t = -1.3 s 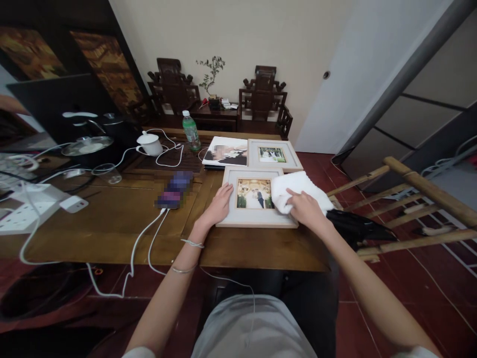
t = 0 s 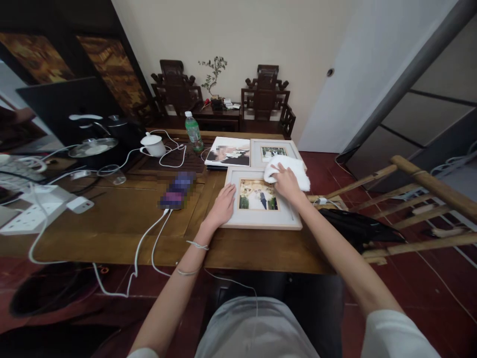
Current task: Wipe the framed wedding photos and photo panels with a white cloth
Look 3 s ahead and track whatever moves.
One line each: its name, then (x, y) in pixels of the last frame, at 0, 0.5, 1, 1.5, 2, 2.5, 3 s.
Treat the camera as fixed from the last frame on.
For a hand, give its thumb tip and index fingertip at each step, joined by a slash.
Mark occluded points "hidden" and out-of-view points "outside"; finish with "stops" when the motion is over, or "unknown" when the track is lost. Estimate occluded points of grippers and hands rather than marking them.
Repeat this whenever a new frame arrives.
white cloth: (287, 173) (254, 166) (298, 168) (312, 207) (294, 173) (296, 213) (284, 180)
right hand: (280, 182)/(270, 178) (247, 180)/(241, 181) (291, 179)/(281, 173) (311, 224)/(297, 228) (290, 187)/(279, 185) (302, 223)/(281, 221) (276, 195)/(270, 194)

